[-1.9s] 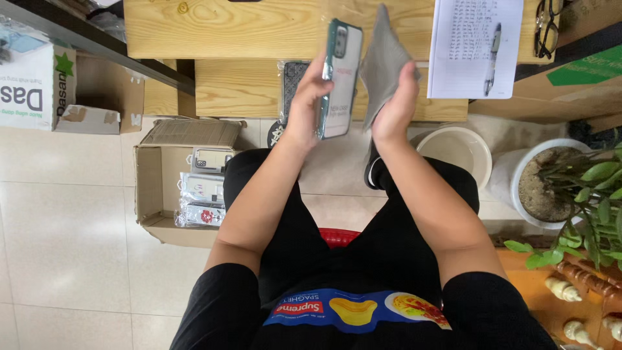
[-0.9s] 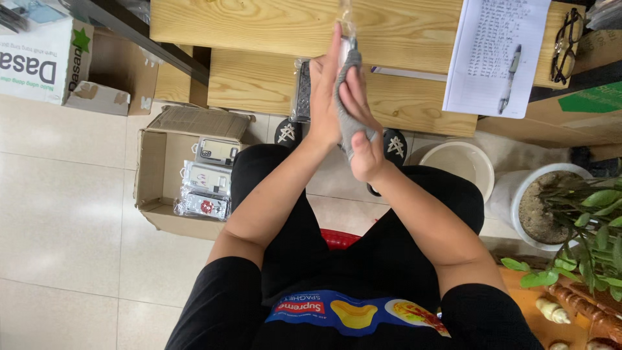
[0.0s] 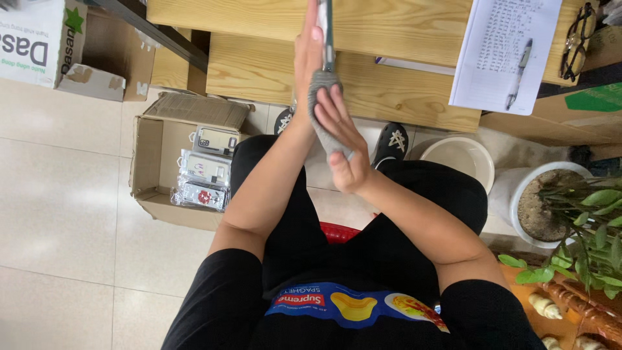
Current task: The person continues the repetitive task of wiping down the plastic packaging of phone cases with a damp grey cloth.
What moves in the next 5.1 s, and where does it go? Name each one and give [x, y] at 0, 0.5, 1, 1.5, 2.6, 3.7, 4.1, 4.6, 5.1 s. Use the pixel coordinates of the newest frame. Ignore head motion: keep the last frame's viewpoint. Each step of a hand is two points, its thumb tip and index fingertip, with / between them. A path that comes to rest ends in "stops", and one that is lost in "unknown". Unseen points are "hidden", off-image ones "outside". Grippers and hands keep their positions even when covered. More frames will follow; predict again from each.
green-rimmed phone case in clear plastic wrap: [328, 49] [379, 95] [355, 24] [369, 117] [364, 111] [359, 144] [369, 133] [370, 126] [363, 115]
grey cleaning cloth: [325, 117] [419, 63] [354, 79] [401, 53] [393, 60] [382, 68] [394, 64] [394, 71] [396, 74]
left hand: [316, 36]/[315, 2] [382, 84]/[387, 47] [352, 71]/[353, 51] [382, 104]/[388, 70] [371, 98]/[381, 66] [376, 108]/[388, 97] [371, 121]/[386, 80] [376, 121]/[385, 60] [368, 98]/[390, 56]
right hand: [337, 161]/[319, 114] [462, 65]/[413, 34] [354, 118]/[346, 69] [402, 102]/[384, 48] [390, 112]/[362, 69] [372, 125]/[350, 76] [375, 102]/[375, 65] [400, 111]/[378, 85] [408, 110]/[383, 67]

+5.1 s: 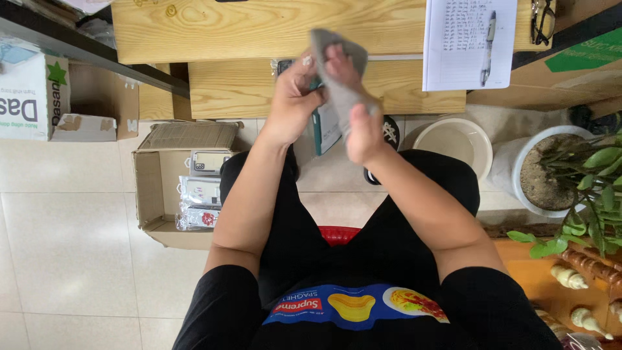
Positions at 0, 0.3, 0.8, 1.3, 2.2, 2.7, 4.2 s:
green-rimmed phone case in clear plastic wrap: [327, 119] [333, 127] [337, 119] [334, 135] [320, 110] [330, 134] [323, 121]
grey cleaning cloth: [340, 76] [339, 69] [373, 69] [337, 74] [363, 73] [332, 70] [347, 68]
left hand: [330, 100]/[338, 58] [340, 108]/[334, 51] [335, 113]/[338, 54] [337, 118]/[340, 73] [313, 100]/[307, 35] [331, 116]/[344, 73] [319, 107]/[318, 48]
right hand: [359, 109]/[328, 71] [341, 84]/[342, 47] [404, 54]/[381, 46] [341, 119]/[319, 87] [396, 66]/[380, 73] [335, 101]/[324, 68] [365, 71]/[350, 43]

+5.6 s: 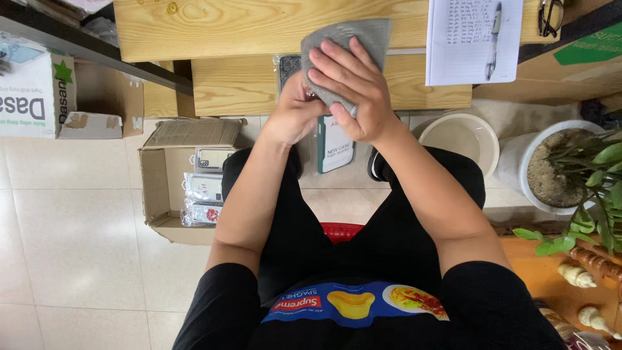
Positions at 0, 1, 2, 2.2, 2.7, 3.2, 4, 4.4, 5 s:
green-rimmed phone case in clear plastic wrap: [334, 128] [324, 118] [337, 113] [331, 98] [338, 131] [282, 48] [326, 64] [272, 35] [302, 37]
grey cleaning cloth: [342, 58] [355, 77] [344, 56] [356, 57] [338, 44] [307, 88] [362, 63] [347, 85] [361, 85]
left hand: [335, 109]/[333, 96] [315, 102]/[318, 43] [330, 98]/[322, 37] [315, 79]/[320, 34] [304, 59]/[344, 42] [258, 43]/[263, 26] [309, 62]/[317, 42] [241, 46]/[237, 17] [310, 63]/[305, 97]
right hand: [335, 108]/[309, 77] [368, 85]/[345, 63] [348, 81]/[338, 46] [363, 65]/[359, 32] [323, 93]/[309, 45] [300, 136]/[282, 111] [372, 66]/[355, 33] [381, 64]/[351, 54] [387, 67]/[372, 37]

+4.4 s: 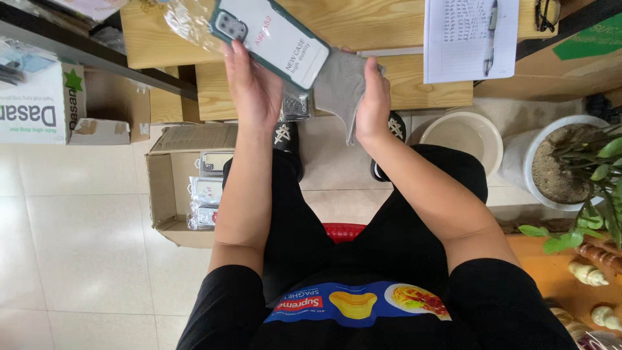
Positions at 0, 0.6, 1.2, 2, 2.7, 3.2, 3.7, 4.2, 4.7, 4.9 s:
green-rimmed phone case in clear plastic wrap: [269, 39] [297, 39] [279, 36] [287, 38] [281, 39] [324, 132] [319, 67] [314, 44] [361, 103] [350, 92]
grey cleaning cloth: [343, 86] [356, 85] [338, 88] [345, 85] [320, 68] [339, 59] [384, 52] [319, 85] [377, 30] [394, 41]
left hand: [239, 50]/[235, 23] [306, 65]/[302, 98] [294, 60]/[299, 49] [303, 65]/[298, 46] [294, 59]/[277, 39] [320, 83]/[349, 57] [320, 81]/[318, 46] [287, 63]/[322, 53] [368, 115]/[372, 73] [337, 99]/[348, 57]
right hand: [376, 64]/[347, 55] [381, 66]/[366, 38] [353, 81]/[346, 61] [362, 76]/[350, 52] [328, 94]/[329, 82] [324, 117]/[315, 69] [420, 34]/[412, 38] [302, 129]/[296, 89] [391, 41]/[374, 15] [423, 27]/[409, 25]

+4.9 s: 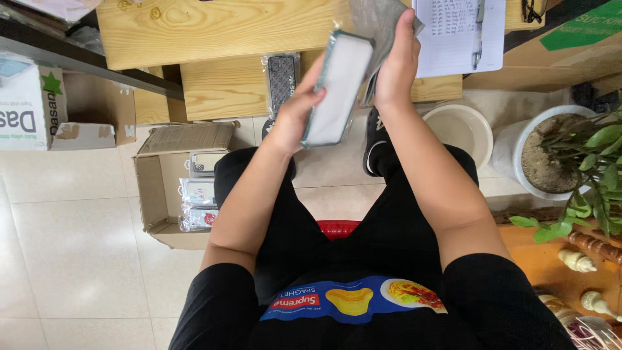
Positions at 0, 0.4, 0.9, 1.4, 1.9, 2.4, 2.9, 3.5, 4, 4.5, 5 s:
green-rimmed phone case in clear plastic wrap: [338, 88] [247, 47] [324, 74] [295, 52] [315, 109] [313, 135] [311, 118] [308, 101] [302, 138] [300, 104] [314, 110]
grey cleaning cloth: [381, 34] [295, 80] [354, 40] [341, 50] [332, 51] [309, 76] [310, 74] [333, 37] [300, 69] [344, 52] [320, 42]
left hand: [324, 96]/[334, 52] [231, 44]/[227, 13] [316, 82]/[315, 40] [265, 44]/[304, 28] [307, 73]/[335, 55] [326, 84]/[336, 69] [331, 93]/[333, 61] [311, 94]/[322, 49] [317, 97]/[328, 70] [298, 99]/[297, 37] [314, 108]/[312, 38]
right hand: [411, 19]/[396, 17] [308, 127]/[294, 90] [358, 55]/[357, 11] [335, 109]/[312, 68] [316, 87]/[308, 42] [311, 124]/[286, 91] [308, 109]/[287, 88] [338, 86]/[324, 37] [301, 131]/[275, 95] [366, 51]/[354, 53] [321, 57]/[325, 15]

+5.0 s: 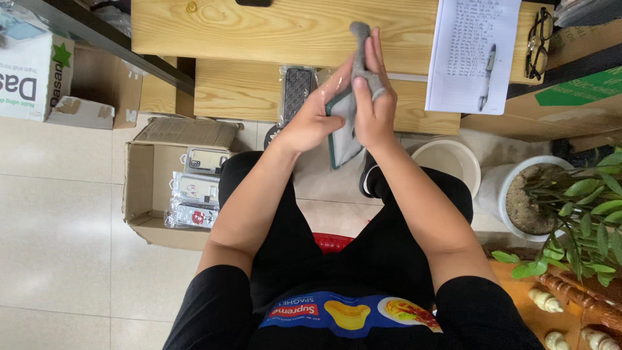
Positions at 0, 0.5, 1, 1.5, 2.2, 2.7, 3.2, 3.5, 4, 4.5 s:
green-rimmed phone case in clear plastic wrap: [344, 126] [335, 140] [331, 154] [338, 134] [360, 141] [349, 140] [338, 135] [331, 119] [349, 141] [355, 139]
grey cleaning cloth: [363, 66] [363, 78] [354, 86] [376, 74] [378, 73] [395, 64] [359, 72] [368, 78] [361, 77] [379, 72]
left hand: [343, 125]/[355, 61] [353, 108]/[355, 69] [351, 119]/[361, 93] [337, 121]/[352, 60] [355, 134]/[370, 73] [356, 105]/[351, 57] [343, 106]/[339, 53] [328, 98]/[327, 42] [342, 124]/[362, 90] [343, 132]/[369, 74]
right hand: [361, 80]/[371, 44] [343, 125]/[338, 84] [335, 136]/[318, 100] [382, 80]/[369, 69] [382, 78]/[385, 45] [373, 109]/[367, 70] [364, 99]/[353, 75] [390, 77]/[385, 98] [349, 100]/[349, 69] [390, 71]/[374, 70]

